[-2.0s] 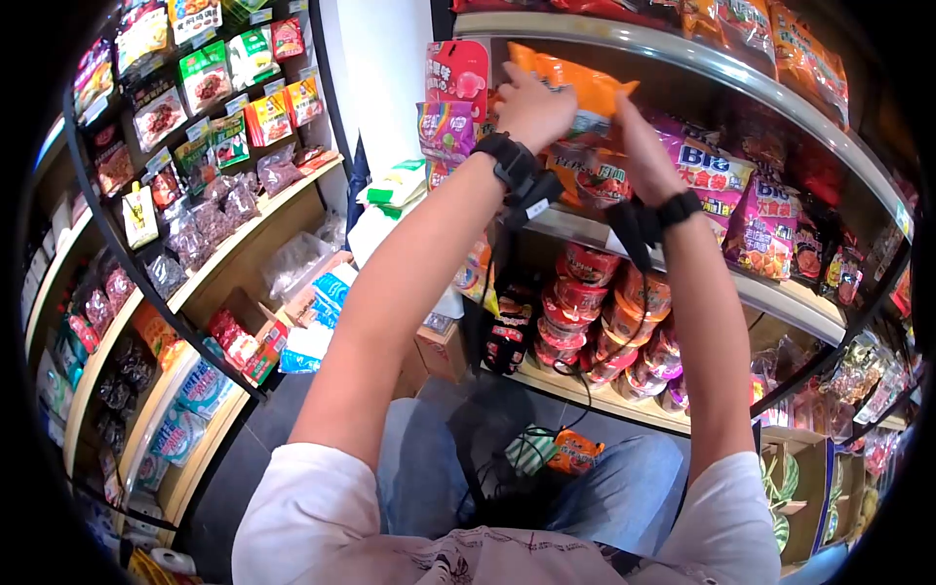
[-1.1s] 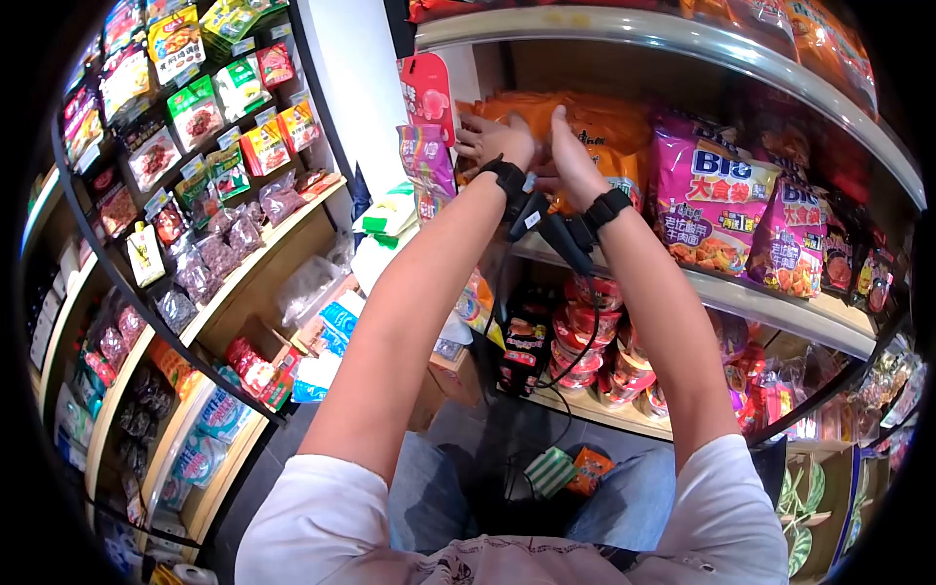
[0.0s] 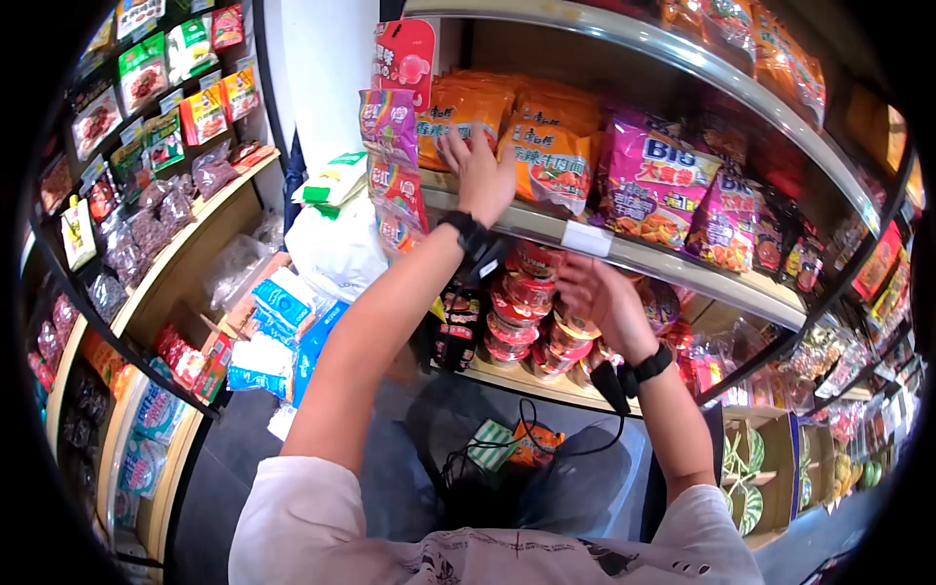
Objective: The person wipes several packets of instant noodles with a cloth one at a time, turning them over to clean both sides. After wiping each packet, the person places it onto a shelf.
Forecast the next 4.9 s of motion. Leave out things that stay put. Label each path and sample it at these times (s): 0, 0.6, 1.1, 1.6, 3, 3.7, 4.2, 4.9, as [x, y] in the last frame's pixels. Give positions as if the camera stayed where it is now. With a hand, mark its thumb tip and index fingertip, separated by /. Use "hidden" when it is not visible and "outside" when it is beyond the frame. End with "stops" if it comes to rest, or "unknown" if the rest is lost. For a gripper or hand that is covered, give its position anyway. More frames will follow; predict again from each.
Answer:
orange instant noodle packet: [465, 123] hidden hidden hidden [409, 106] hidden hidden hidden
orange instant noodle packet: [537, 443] [537, 443] [537, 443] [537, 443] [523, 424] [513, 375] [521, 389] [522, 371]
green and white striped cloth: [493, 445] [493, 445] [493, 445] [490, 446] [531, 456] [563, 378] [537, 363] [538, 358]
left hand: [509, 145]/[476, 120] [517, 377]/[518, 382] [494, 405]/[492, 406] [488, 443]/[471, 432] [521, 431]/[519, 429] [510, 396]/[517, 375] [528, 390]/[532, 381] [526, 360]/[532, 355]
right hand: [597, 258]/[571, 257] [565, 448]/[550, 448] [554, 422]/[548, 426] [536, 473]/[530, 478] [544, 449]/[539, 445] [569, 363]/[554, 364] [541, 369]/[545, 344] [550, 371]/[546, 349]

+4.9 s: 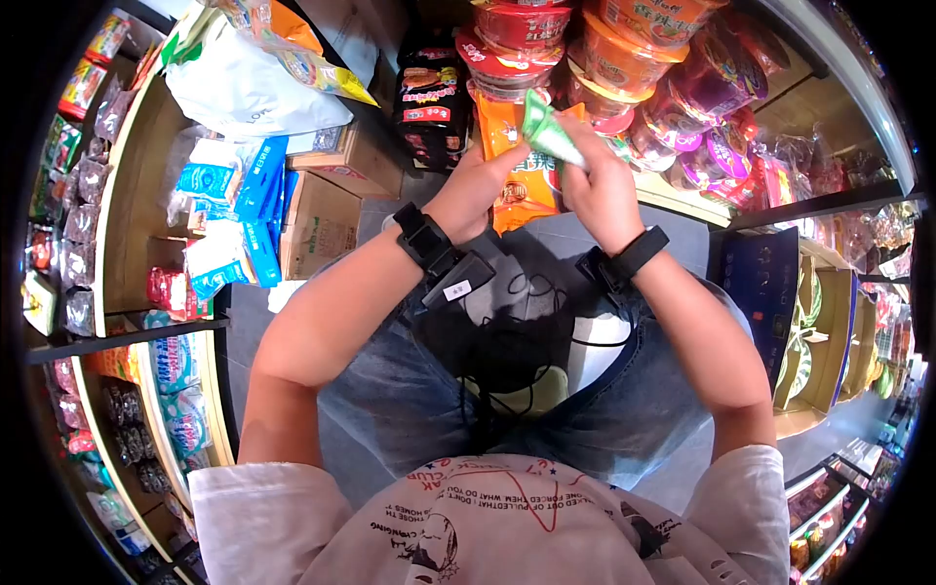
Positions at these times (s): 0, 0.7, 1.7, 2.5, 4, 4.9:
orange instant noodle packet: [524, 161] [510, 154] [506, 156] [503, 158] [517, 172] [518, 200]
green and white striped cloth: [550, 135] [588, 178] [542, 261] [552, 264] [651, 153] [548, 176]
left hand: [527, 142]/[538, 130] [498, 132]/[514, 128] [495, 142]/[498, 131] [492, 141]/[502, 134] [505, 173]/[500, 141] [507, 174]/[514, 166]
right hand: [574, 157]/[561, 118] [601, 192]/[597, 169] [552, 255]/[536, 229] [567, 261]/[539, 237] [654, 142]/[661, 117] [583, 212]/[546, 159]

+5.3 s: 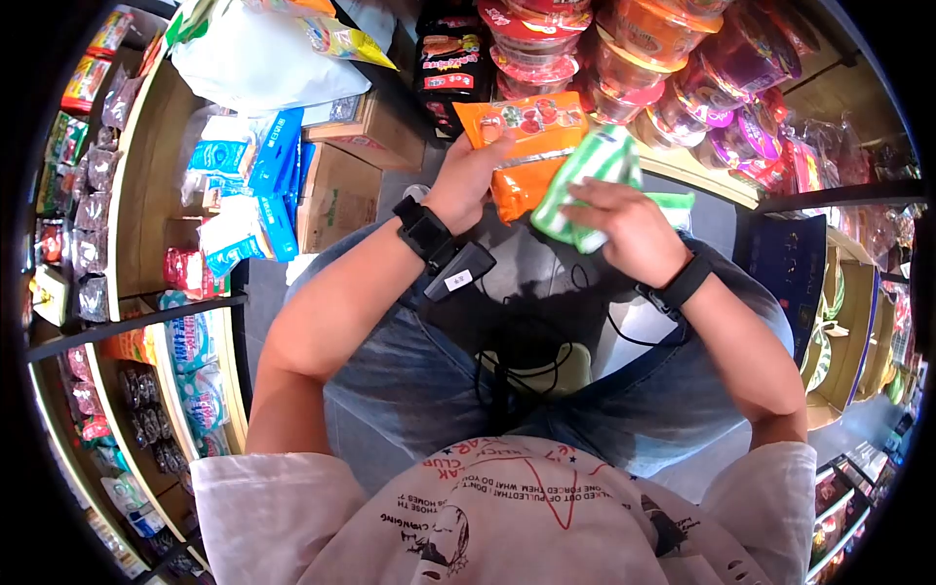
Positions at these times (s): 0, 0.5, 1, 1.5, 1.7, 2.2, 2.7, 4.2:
orange instant noodle packet: [529, 152] [542, 160] [529, 142] [531, 133] [521, 131] [548, 136] [541, 117] [579, 76]
green and white striped cloth: [592, 184] [591, 172] [655, 156] [584, 173] [610, 183] [635, 181] [601, 223] [626, 147]
left hand: [510, 130]/[516, 124] [537, 143]/[544, 142] [509, 130]/[512, 122] [520, 127]/[531, 123] [496, 124]/[506, 120] [541, 149]/[536, 124] [547, 155]/[531, 122] [573, 207]/[546, 115]
right hand: [611, 225]/[573, 204] [612, 216]/[566, 174] [675, 169]/[658, 124] [587, 232]/[555, 198] [608, 228]/[588, 199] [642, 167]/[642, 136] [604, 204]/[591, 190] [553, 240]/[611, 108]

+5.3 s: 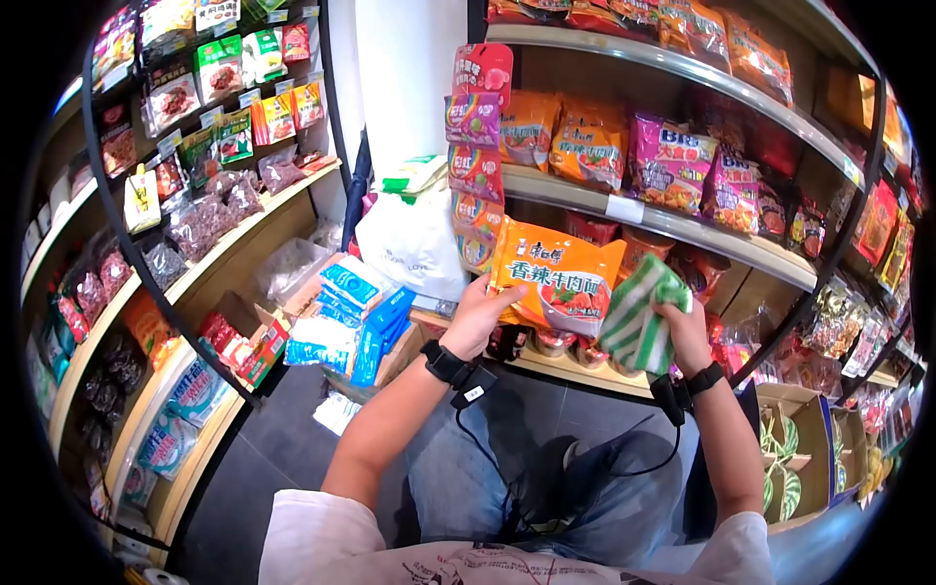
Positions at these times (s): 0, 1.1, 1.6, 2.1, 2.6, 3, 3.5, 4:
orange instant noodle packet: hidden [545, 119] [525, 128] [524, 132] [523, 133] [523, 133] [523, 133] hidden
green and white striped cloth: [643, 314] [572, 149] [547, 162] [555, 160] [543, 187] [547, 173] [549, 175] [585, 193]
right hand: [660, 300]/[658, 291] [568, 123]/[571, 129] [541, 138]/[544, 141] [558, 135]/[562, 127] [542, 165]/[544, 152] [552, 143]/[545, 142] [556, 143]/[546, 136] [609, 169]/[602, 166]

